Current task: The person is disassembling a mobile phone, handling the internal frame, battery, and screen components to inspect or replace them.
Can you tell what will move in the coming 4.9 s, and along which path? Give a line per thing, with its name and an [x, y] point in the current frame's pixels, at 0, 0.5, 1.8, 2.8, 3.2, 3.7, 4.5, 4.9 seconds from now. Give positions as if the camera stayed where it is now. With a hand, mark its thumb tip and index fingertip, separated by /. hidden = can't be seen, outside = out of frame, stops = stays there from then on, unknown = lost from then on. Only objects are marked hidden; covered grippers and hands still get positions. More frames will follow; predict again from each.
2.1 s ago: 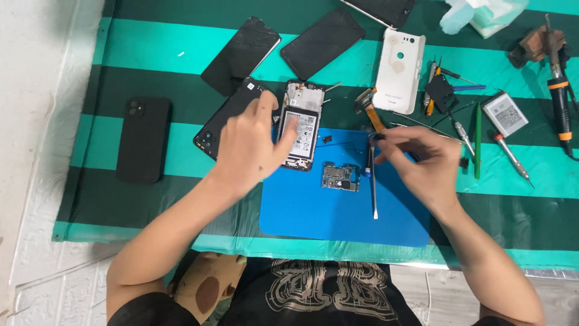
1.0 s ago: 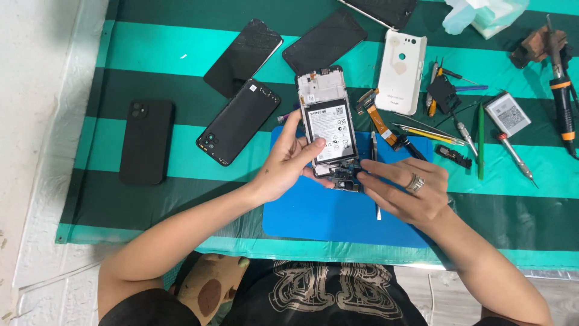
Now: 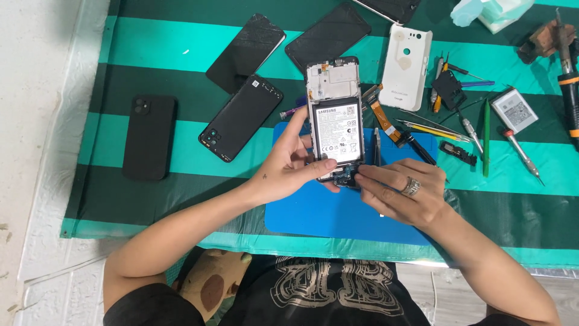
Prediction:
opened phone frame with Samsung battery: [336, 118] [337, 121] [333, 128] [343, 129] [342, 121] [336, 123] [342, 129] [344, 130]
small blue charging circuit board: [346, 169] [348, 172] [343, 173] [344, 181] [349, 177] [346, 176] [343, 180] [345, 181]
left hand: [334, 166]/[325, 99] [334, 172]/[325, 100] [336, 180]/[325, 107] [335, 187]/[314, 102] [337, 183]/[312, 96] [336, 182]/[309, 97] [337, 187]/[316, 100] [339, 187]/[315, 100]
right hand: [361, 180]/[358, 181] [363, 182]/[356, 188] [358, 178]/[354, 178] [352, 184]/[353, 183] [356, 181]/[353, 180] [354, 187]/[347, 181] [353, 183]/[347, 182] [348, 190]/[347, 183]

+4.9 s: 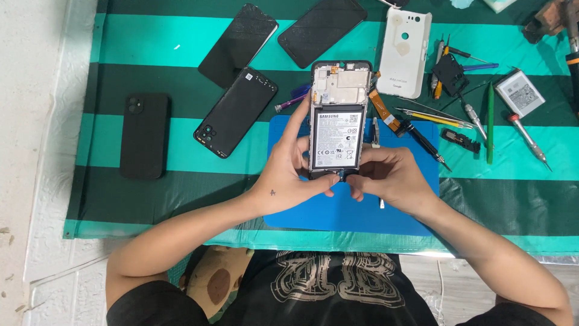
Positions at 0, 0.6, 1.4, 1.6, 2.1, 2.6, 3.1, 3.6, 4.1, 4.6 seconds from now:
opened phone frame with Samsung battery: [338, 121] [334, 123] [339, 118] [342, 113] [344, 108] [348, 116] [353, 129] [342, 115] [345, 109] [345, 108]
small blue charging circuit board: [342, 174] [345, 170] [346, 166] [347, 165] [349, 164] [341, 168] [338, 174] [339, 165] [345, 163] [345, 163]
left hand: [335, 181]/[307, 91] [333, 173]/[308, 91] [330, 173]/[312, 87] [331, 173]/[312, 84] [330, 172]/[303, 83] [326, 170]/[310, 96] [328, 175]/[318, 109] [327, 169]/[304, 97] [321, 171]/[320, 104] [332, 174]/[318, 99]
right hand: [346, 182]/[345, 176] [357, 171]/[352, 178] [362, 159]/[357, 173] [364, 157]/[357, 169] [365, 158]/[354, 158] [357, 167]/[349, 161] [351, 173]/[353, 172] [351, 164]/[347, 164] [360, 159]/[350, 155] [362, 163]/[349, 157]

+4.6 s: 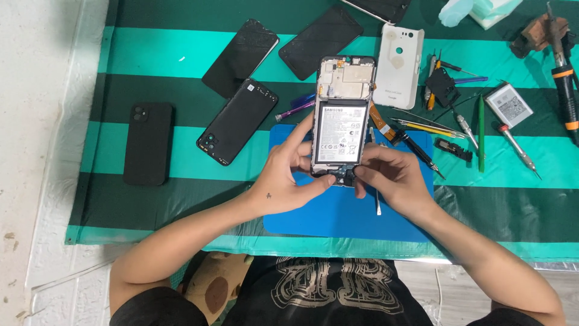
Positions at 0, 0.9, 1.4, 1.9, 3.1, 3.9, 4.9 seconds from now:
opened phone frame with Samsung battery: [343, 118] [333, 111] [337, 123] [339, 111] [227, 54] [243, 59] [259, 69]
small blue charging circuit board: [343, 170] [344, 165] [347, 164] [352, 164] [281, 89] [290, 99] [300, 112]
left hand: [331, 180]/[317, 109] [327, 167]/[315, 106] [314, 153]/[317, 108] [319, 156]/[318, 103] [255, 105]/[211, 70] [262, 112]/[227, 74] [269, 118]/[242, 79]
right hand: [359, 170]/[347, 165] [357, 176]/[352, 150] [368, 168]/[364, 155] [373, 165]/[366, 155] [353, 156]/[346, 136] [351, 151]/[342, 146] [339, 155]/[330, 153]

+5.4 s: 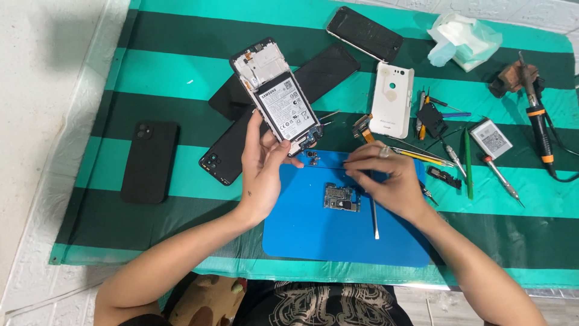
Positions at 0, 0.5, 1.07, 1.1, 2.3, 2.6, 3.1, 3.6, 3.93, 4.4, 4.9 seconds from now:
opened phone frame with Samsung battery: [277, 96] [303, 113] [323, 123] [324, 123] [327, 121] [325, 121] [325, 121] [325, 120] [320, 117] [295, 98] [292, 93]
small blue charging circuit board: [308, 139] [322, 155] [337, 167] [338, 167] [349, 169] [347, 170] [347, 170] [348, 169] [344, 165] [325, 143] [321, 138]
tiny black phone component: hidden hidden hidden hidden [363, 184] [360, 182] [363, 178] [373, 169] [361, 159] [346, 160] [347, 158]
left hand: [283, 142]/[260, 104] [297, 152]/[284, 113] [312, 165]/[305, 121] [313, 166]/[306, 121] [316, 173]/[309, 126] [315, 172]/[306, 126] [317, 174]/[309, 127] [318, 175]/[308, 127] [315, 168]/[304, 122] [296, 147]/[276, 106] [293, 142]/[273, 101]
right hand: [349, 174]/[343, 170] [360, 176]/[355, 161] [369, 180]/[366, 168] [370, 181]/[366, 169] [364, 188]/[366, 178] [364, 186]/[365, 172] [368, 185]/[366, 183] [375, 174]/[377, 168] [366, 168]/[364, 157] [351, 161]/[347, 161] [353, 172]/[354, 173]

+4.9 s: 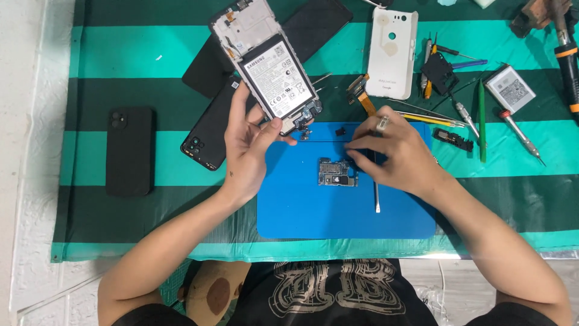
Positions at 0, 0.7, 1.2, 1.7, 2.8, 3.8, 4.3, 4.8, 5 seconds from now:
opened phone frame with Samsung battery: [267, 62] [266, 66] [256, 60] [257, 63] [248, 56] [271, 67] [293, 78] [305, 89] [312, 93]
small blue charging circuit board: [307, 113] [307, 113] [300, 106] [300, 108] [293, 103] [308, 119] [324, 133] [330, 142] [333, 147]
thin antenna cable: [326, 141] [330, 140] [345, 138] [352, 142] [366, 150] [380, 194] stops
left hand: [274, 120]/[248, 74] [273, 121]/[247, 74] [266, 116]/[236, 70] [268, 118]/[239, 73] [260, 112]/[230, 66] [275, 122]/[249, 73] [289, 134]/[270, 81] [297, 142]/[284, 89] [301, 146]/[290, 91]
right hand: [348, 146]/[349, 148] [358, 148]/[358, 148] [376, 130]/[373, 133] [380, 141]/[379, 139] [395, 128]/[390, 130] [350, 134]/[345, 132] [352, 132]/[348, 134] [379, 135]/[366, 135] [380, 147]/[367, 151]

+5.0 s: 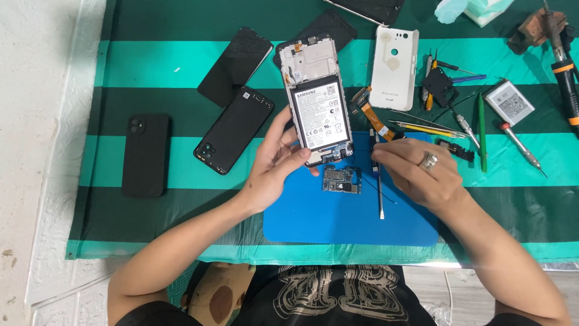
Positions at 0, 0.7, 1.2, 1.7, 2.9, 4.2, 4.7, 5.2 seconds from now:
opened phone frame with Samsung battery: [317, 101] [330, 113] [330, 112] [329, 112] [329, 111] [336, 119] [335, 121] [337, 135]
small blue charging circuit board: [337, 152] [344, 168] [342, 168] [342, 167] [343, 167] [345, 172] stops
tiny black phone component: hidden [361, 167] [362, 165] [364, 163] [367, 162] [343, 174] stops
left hand: [306, 150]/[297, 99] [315, 163]/[311, 111] [315, 163]/[309, 110] [314, 162]/[309, 110] [311, 161]/[305, 111] [322, 169]/[315, 119] [322, 165]/[315, 117] [322, 163]/[323, 125]
right hand: [381, 153]/[368, 156] [374, 178]/[368, 185] [368, 172]/[383, 165] [370, 174]/[384, 155] [367, 168]/[382, 158] [347, 179]/[351, 180] [348, 175]/[345, 180] [347, 181]/[347, 177]

